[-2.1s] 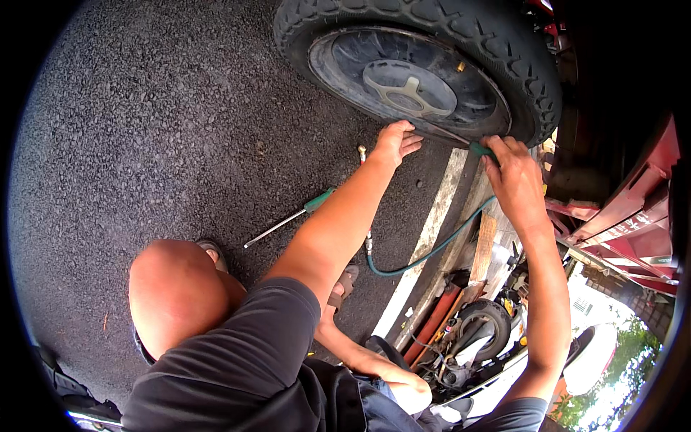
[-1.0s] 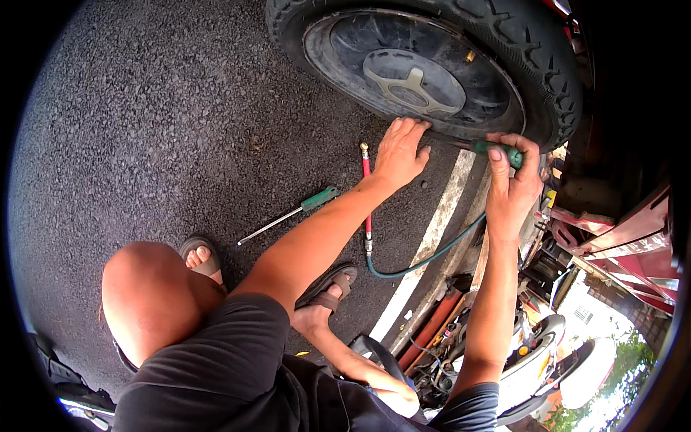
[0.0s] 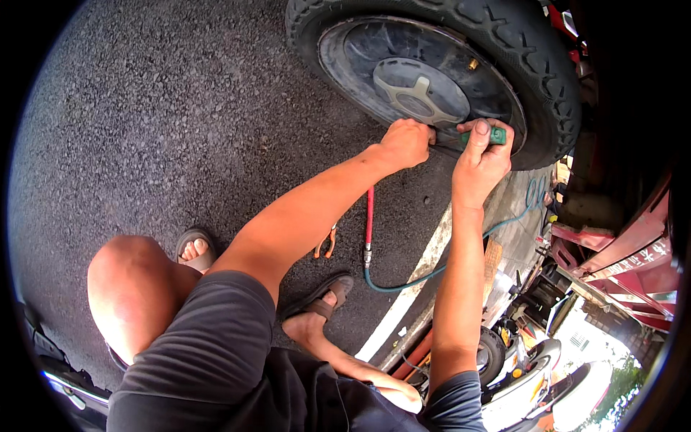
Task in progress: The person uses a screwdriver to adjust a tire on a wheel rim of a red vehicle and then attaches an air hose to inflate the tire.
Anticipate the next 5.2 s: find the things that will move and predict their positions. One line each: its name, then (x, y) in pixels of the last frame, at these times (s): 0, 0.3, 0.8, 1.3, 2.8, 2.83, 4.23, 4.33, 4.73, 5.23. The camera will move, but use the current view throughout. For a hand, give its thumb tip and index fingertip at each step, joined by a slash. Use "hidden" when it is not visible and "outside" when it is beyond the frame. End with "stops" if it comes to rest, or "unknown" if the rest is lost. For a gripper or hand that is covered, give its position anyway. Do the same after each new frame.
green-handled flat screwdriver: (464, 136) (461, 136) (461, 127) (458, 129) (454, 131) (453, 129) (393, 169) (391, 170) (388, 167) (377, 164)
wheel with black tire: (430, 78) (430, 78) (430, 78) (430, 78) (430, 78) (430, 78) (407, 64) (407, 65) (417, 64) (428, 67)
left hand: (422, 143)/(429, 142) (427, 157)/(431, 144) (422, 148)/(427, 143) (420, 147)/(427, 143) (424, 153)/(418, 143) (422, 152)/(417, 142) (382, 191)/(378, 179) (380, 191)/(376, 181) (378, 191)/(372, 183) (371, 184)/(370, 179)
right hand: (481, 117)/(481, 124) (481, 114)/(481, 123) (471, 108)/(479, 119) (469, 110)/(477, 122) (441, 112)/(457, 124) (439, 111)/(456, 123) (461, 143)/(499, 141) (461, 143)/(498, 140) (490, 151)/(508, 124) (478, 145)/(518, 123)

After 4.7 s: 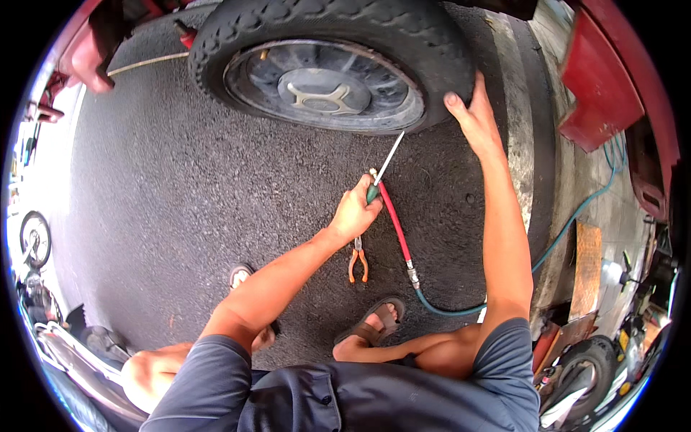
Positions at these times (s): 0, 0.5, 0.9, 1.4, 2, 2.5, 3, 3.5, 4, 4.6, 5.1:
green-handled flat screwdriver: (381, 173) (366, 174) (357, 170) (357, 165) (367, 166) (358, 162) (357, 158) (351, 150) (363, 164) (278, 180) (278, 180)
wheel with black tire: (329, 71) (333, 68) (329, 64) (326, 64) (323, 65) (317, 65) (314, 73) (338, 88) (341, 82) (394, 89) (349, 75)
left hand: (380, 199)/(372, 193) (378, 196)/(374, 191) (374, 193)/(370, 189) (378, 188)/(373, 186) (390, 184)/(379, 180) (390, 185)/(379, 171) (373, 185)/(379, 163) (428, 99)/(481, 82) (417, 86)/(455, 68) (419, 23)/outside outside
right hand: (440, 97)/(470, 61) (421, 100)/(465, 50) (421, 90)/(466, 54) (417, 92)/(465, 52) (420, 97)/(464, 51) (417, 94)/(458, 48) (383, 172)/(383, 166) (390, 167)/(381, 172) (398, 180)/(398, 180) (451, 126)/(430, 123) (445, 116)/(433, 103)

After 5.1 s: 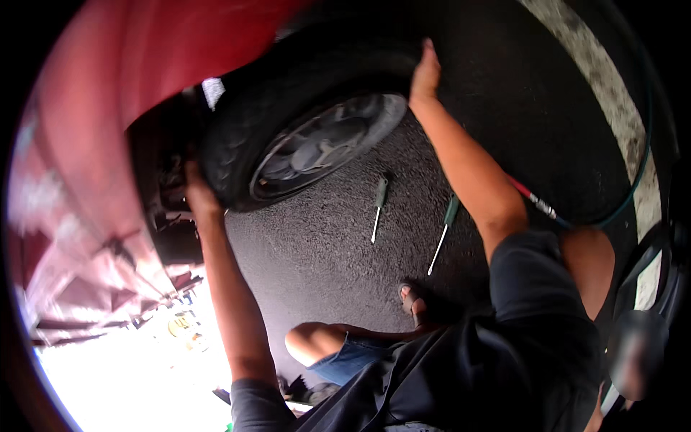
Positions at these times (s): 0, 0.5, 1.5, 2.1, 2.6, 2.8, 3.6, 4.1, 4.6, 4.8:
green-handled flat screwdriver: (379, 207) (379, 207) (379, 207) (379, 207) (378, 205) (389, 210) (187, 278) (201, 278) (197, 303) (214, 324)
wheel with black tire: (313, 127) (303, 130) (290, 146) (312, 159) (313, 155) (313, 151) (305, 133) stops
left hand: (185, 160)/(197, 146) (203, 213)/(203, 195) (240, 205)/(236, 201) (232, 198)/(207, 182) (229, 198)/(204, 181) (231, 195)/(207, 180) (236, 194)/(208, 179) (240, 189)/(209, 175) (237, 195)/(209, 178) (238, 192)/(213, 171)
right hand: (426, 44)/(411, 45) outside (247, 147)/(243, 122) (475, 204)/(484, 191) (375, 196)/(381, 166) (380, 210)/(381, 183) (176, 212)/(191, 183) (193, 208)/(209, 188) (204, 235)/(204, 218) (222, 263)/(236, 234)

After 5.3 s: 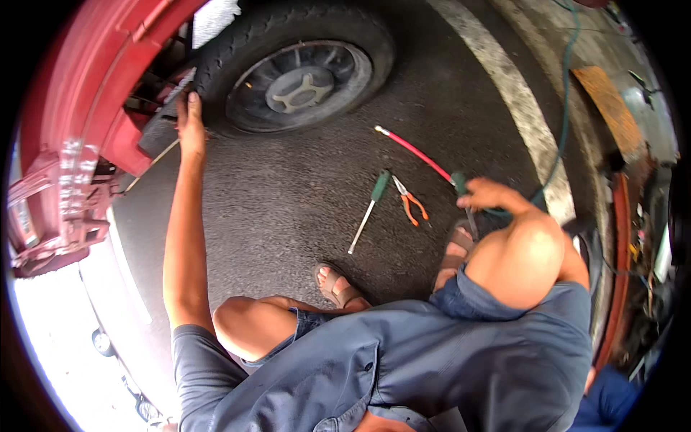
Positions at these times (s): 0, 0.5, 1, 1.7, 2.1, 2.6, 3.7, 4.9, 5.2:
green-handled flat screwdriver: (465, 201) (438, 218) (415, 232) stops
orange-handled needle-nose pliers: (408, 200) (408, 200) (408, 200) (411, 190) (310, 107) (279, 100) (242, 109) (252, 102) (251, 101)
air hose with red inflator wand: (422, 157) (402, 149) (418, 194) (435, 180) (356, 91) (325, 107) (334, 141) (301, 75) (299, 76)
left hand: (195, 93)/(190, 86) (217, 116)/(203, 114) (239, 86)/(247, 87) (268, 67)/(285, 64) (306, 65)/(342, 60) (288, 105)/(300, 92) (252, 111)/(253, 115) (259, 111)/(259, 109) (256, 111)/(257, 110)
right hand: (462, 197)/(468, 190) (402, 156)/(401, 143) (417, 198)/(420, 189) (429, 183)/(431, 175) (346, 97)/(351, 94) (306, 107)/(318, 102) (276, 102)/(284, 95) (274, 83)/(271, 72) (272, 83)/(269, 73)

